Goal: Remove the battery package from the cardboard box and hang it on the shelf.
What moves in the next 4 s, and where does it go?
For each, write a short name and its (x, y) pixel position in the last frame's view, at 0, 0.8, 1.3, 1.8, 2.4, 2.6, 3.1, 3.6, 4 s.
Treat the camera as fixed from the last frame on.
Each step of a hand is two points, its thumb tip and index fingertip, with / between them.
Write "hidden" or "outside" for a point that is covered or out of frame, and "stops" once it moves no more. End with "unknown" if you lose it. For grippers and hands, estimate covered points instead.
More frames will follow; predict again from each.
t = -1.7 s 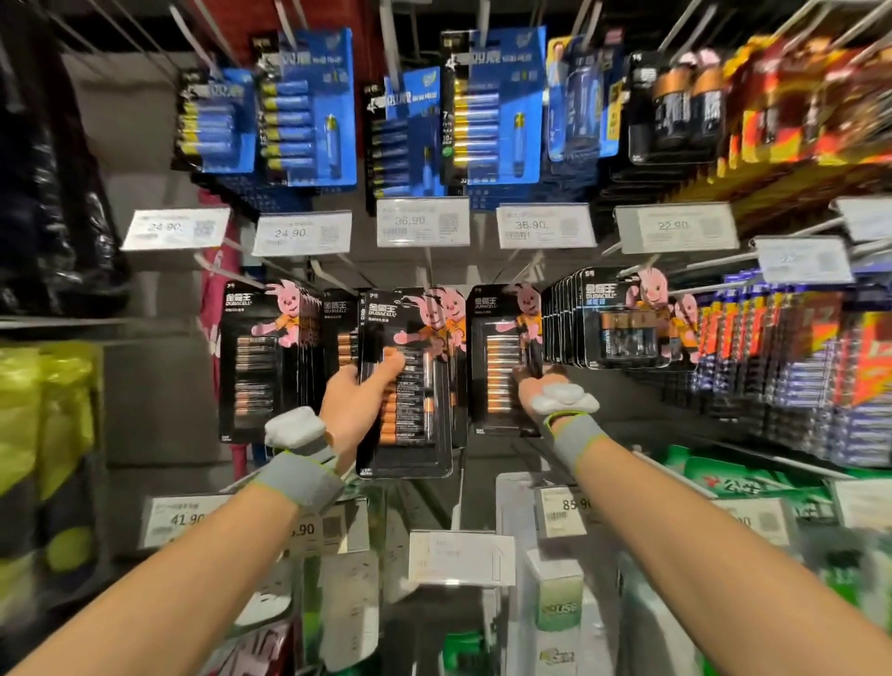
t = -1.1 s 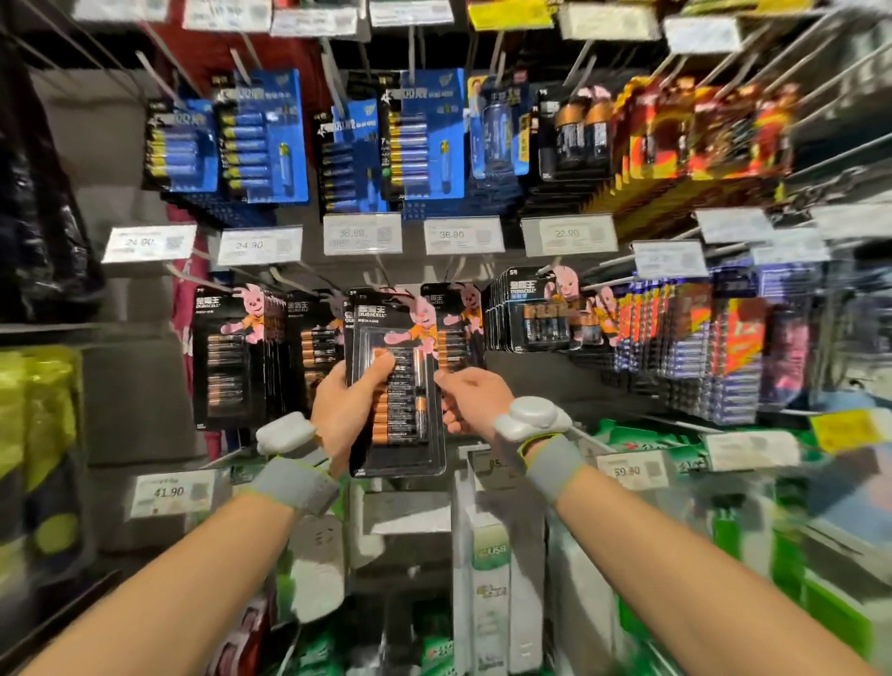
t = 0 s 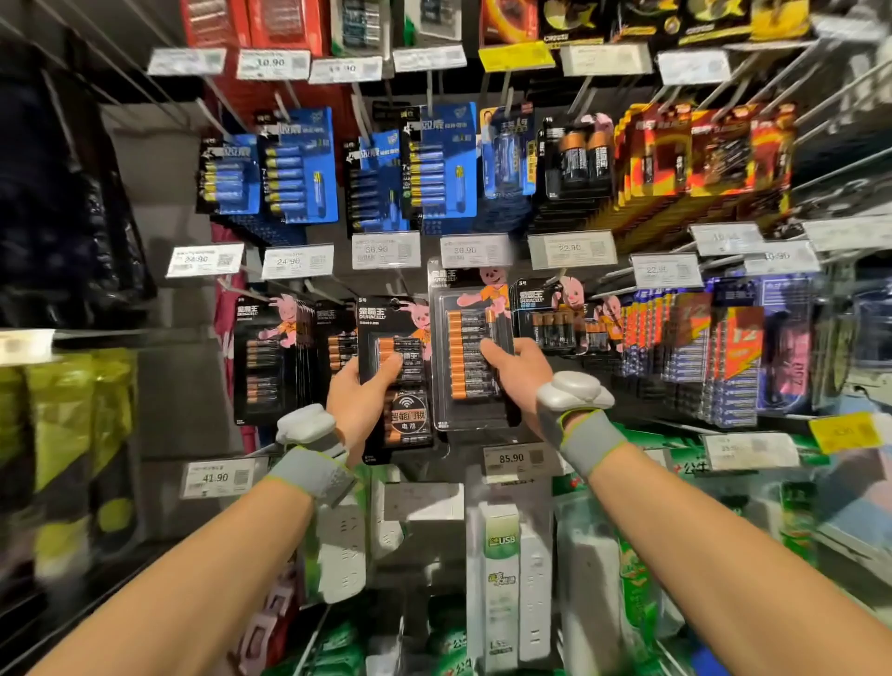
black Duracell battery pack with round label: (397, 376) (390, 373) (394, 375) (394, 372) (394, 372) (390, 375) (382, 372) (374, 372) (383, 378)
left hand: (400, 353)/(397, 356) (389, 351)/(387, 355) (392, 355)/(391, 355) (396, 350)/(394, 352) (391, 352)/(390, 352) (386, 353)/(386, 353) (378, 351)/(379, 352) (373, 356)/(372, 363) (380, 362)/(382, 357)
right hand: (485, 335)/(501, 343) (487, 337)/(505, 336) (488, 343)/(497, 345) (485, 345)/(490, 345) (486, 342)/(499, 347) (486, 343)/(500, 356) (476, 349)/(504, 362) (477, 356)/(506, 359) (457, 369)/(477, 373)

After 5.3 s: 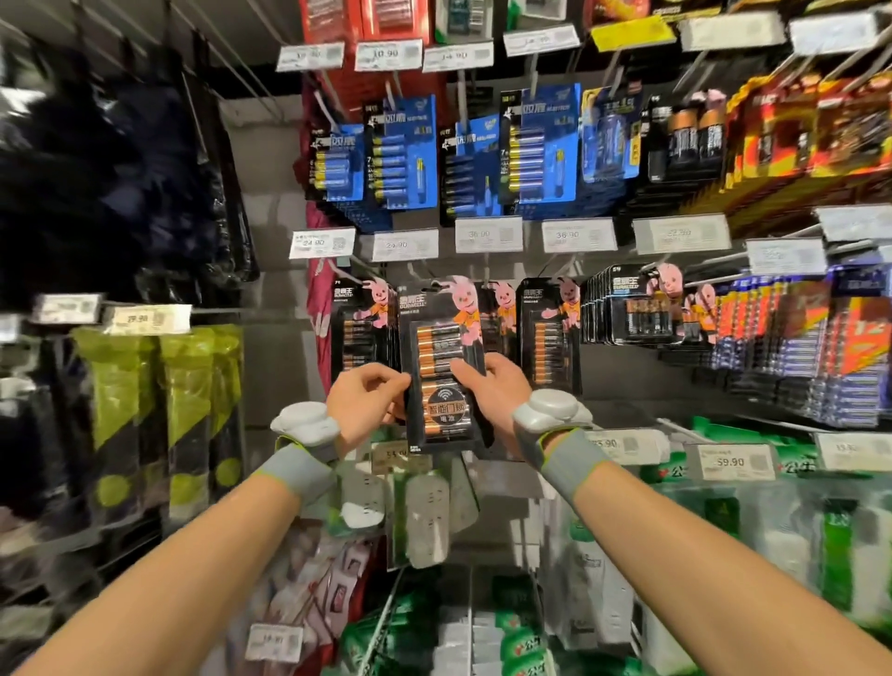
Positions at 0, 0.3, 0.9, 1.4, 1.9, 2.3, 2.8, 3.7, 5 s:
black Duracell battery pack with round label: (442, 367) (414, 342) (418, 344) (423, 343) (421, 344) (417, 342) (407, 344) hidden hidden
left hand: (404, 378)/(407, 390) (377, 347)/(378, 355) (382, 348)/(385, 354) (387, 348)/(393, 347) (381, 353)/(384, 357) (383, 367)/(387, 363) (445, 420)/(448, 426) outside outside
right hand: (453, 359)/(459, 367) (411, 326)/(434, 334) (425, 332)/(451, 337) (434, 338)/(461, 348) (432, 341)/(462, 346) (428, 356)/(454, 357) (495, 414)/(490, 424) unknown

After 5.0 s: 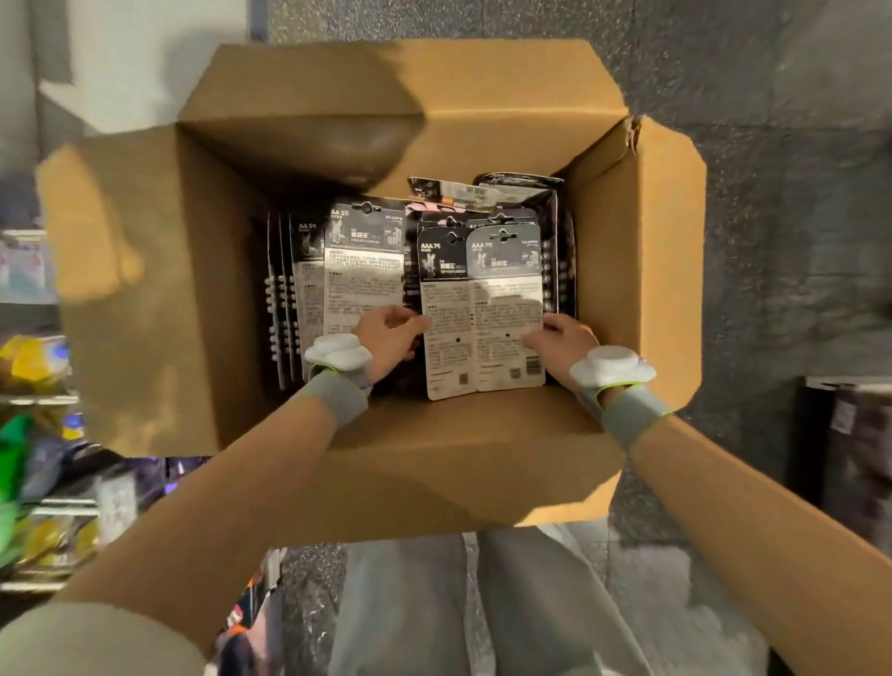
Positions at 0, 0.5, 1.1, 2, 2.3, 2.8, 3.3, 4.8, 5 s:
black Duracell battery pack with round label: hidden hidden hidden (352, 316) (350, 312) (359, 299) (456, 279) (450, 283) (482, 275)
black Duracell battery pack: (449, 309) (450, 312) (425, 311) (376, 292) (369, 290) (372, 291) (441, 281) (392, 274) (401, 276)
black Duracell battery pack: (506, 307) (508, 306) (492, 295) (449, 292) (439, 281) (400, 291) (431, 282) hidden hidden
left hand: (426, 316)/(417, 314) (440, 319)/(429, 308) (412, 311)/(398, 299) (379, 313)/(376, 292) (373, 297)/(381, 290) (405, 294)/(386, 273) (438, 247)/(447, 273) (390, 261)/(397, 266) (395, 257)/(392, 265)
right hand: (520, 332)/(533, 313) (513, 338)/(532, 334) (490, 322)/(501, 311) (458, 320)/(460, 310) (434, 312)/(469, 276) (422, 324)/(444, 272) (416, 352)/(455, 278) (444, 302)/(455, 277) (472, 296)/(481, 274)

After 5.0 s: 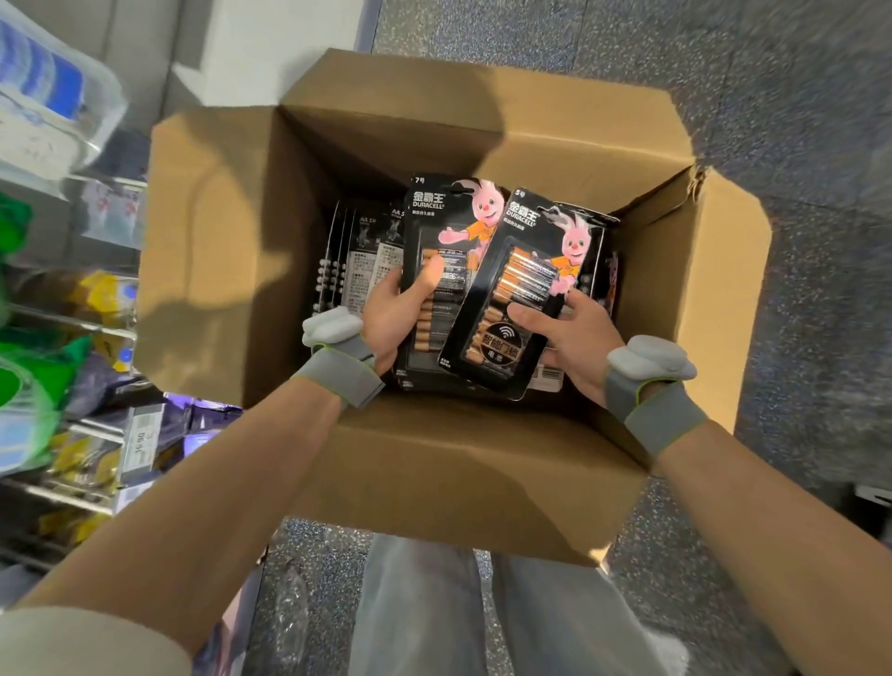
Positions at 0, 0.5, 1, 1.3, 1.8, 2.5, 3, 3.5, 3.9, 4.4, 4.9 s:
black Duracell battery pack with round label: (521, 294) (520, 292) (423, 303) (248, 474) hidden hidden hidden hidden hidden hidden hidden
black Duracell battery pack: (443, 279) (425, 289) (314, 312) (136, 515) hidden hidden hidden hidden hidden hidden hidden
left hand: (441, 260)/(438, 268) (435, 283)/(428, 274) (337, 308)/(312, 296) (182, 532)/(158, 460) unknown
right hand: (507, 311)/(520, 294) (510, 298)/(519, 279) (402, 294)/(414, 275) (259, 477)/(276, 414) unknown

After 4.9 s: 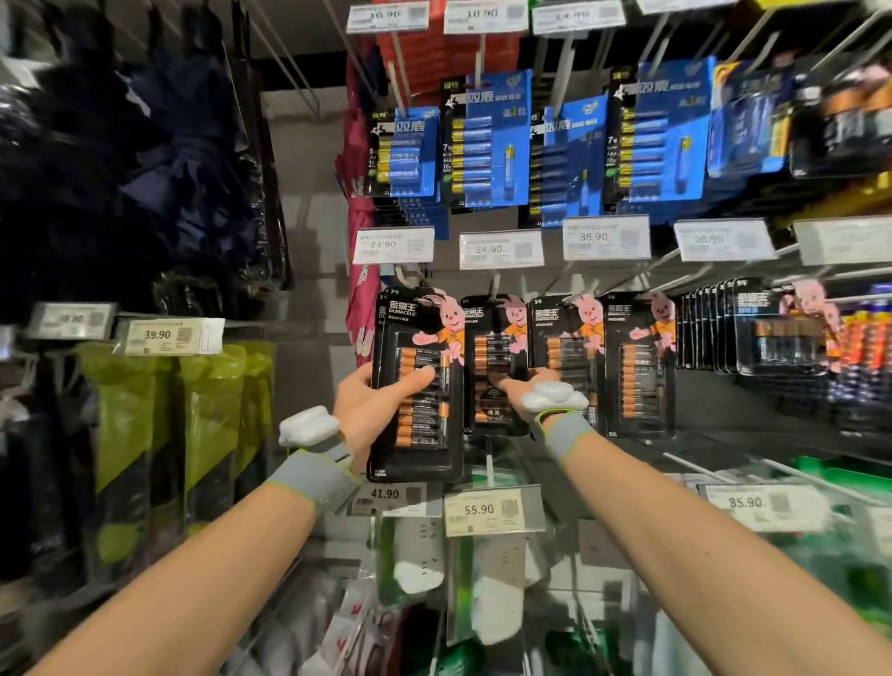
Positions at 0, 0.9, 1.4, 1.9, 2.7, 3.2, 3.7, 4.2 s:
black Duracell battery pack with round label: (496, 365) hidden hidden (680, 350) stops
black Duracell battery pack: (420, 386) (483, 398) (562, 392) (700, 375) (699, 370) (663, 366) (648, 367) (653, 369)
black Duracell battery pack: hidden hidden (481, 392) (595, 374) (611, 376) (606, 366) (597, 362) (591, 363)
left hand: (432, 373)/(417, 366) (491, 378)/(470, 373) (515, 372)/(507, 375) (623, 353)/(609, 362) (621, 353)/(612, 357) (620, 354)/(604, 356) (607, 356)/(598, 352) (603, 357)/(593, 356)
right hand: (491, 370)/(525, 378) (483, 394)/(497, 406) (565, 388)/(567, 393) (698, 368)/(698, 375) (696, 357)/(706, 363) (664, 357)/(677, 370) (668, 370)/(685, 381) (664, 376)/(689, 388)

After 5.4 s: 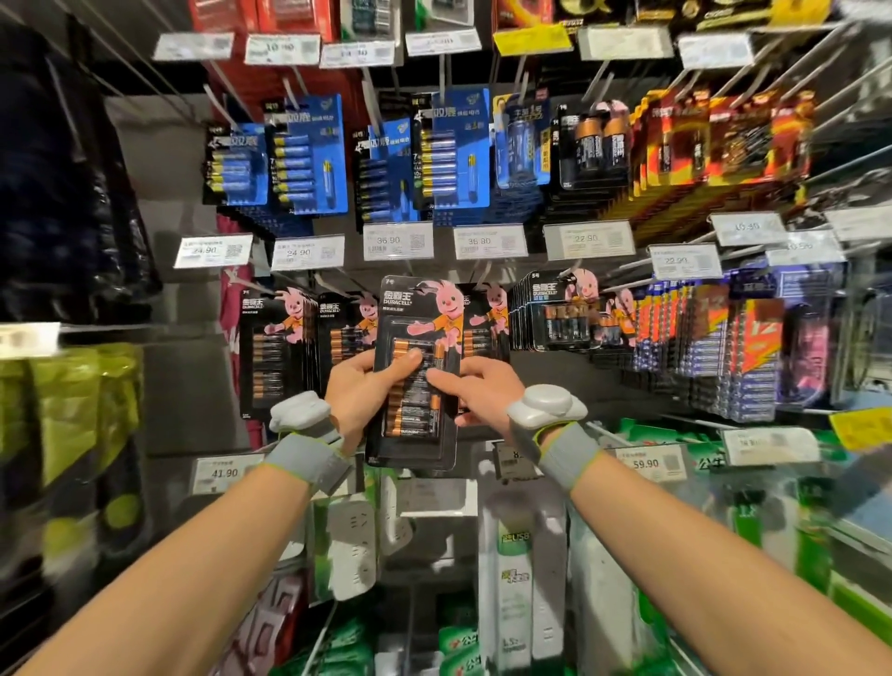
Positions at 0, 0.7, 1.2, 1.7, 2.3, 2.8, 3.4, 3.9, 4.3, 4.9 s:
black Duracell battery pack: (417, 372) (479, 346) (488, 340) (482, 347) (474, 345) (476, 348) (479, 349) (471, 350) (471, 350) hidden
left hand: (420, 355)/(416, 354) (462, 345)/(455, 355) (471, 335)/(458, 353) (466, 347)/(455, 356) (464, 342)/(441, 355) (451, 362)/(447, 357) (450, 371)/(447, 368) (487, 374)/(493, 372) (737, 471)/(747, 484) outside
right hand: (428, 370)/(441, 382) (487, 340)/(495, 347) (497, 330)/(504, 338) (491, 355)/(502, 357) (484, 356)/(505, 360) (489, 365)/(504, 364) (491, 370)/(506, 373) (528, 378)/(527, 382) (776, 479)/(779, 490) unknown

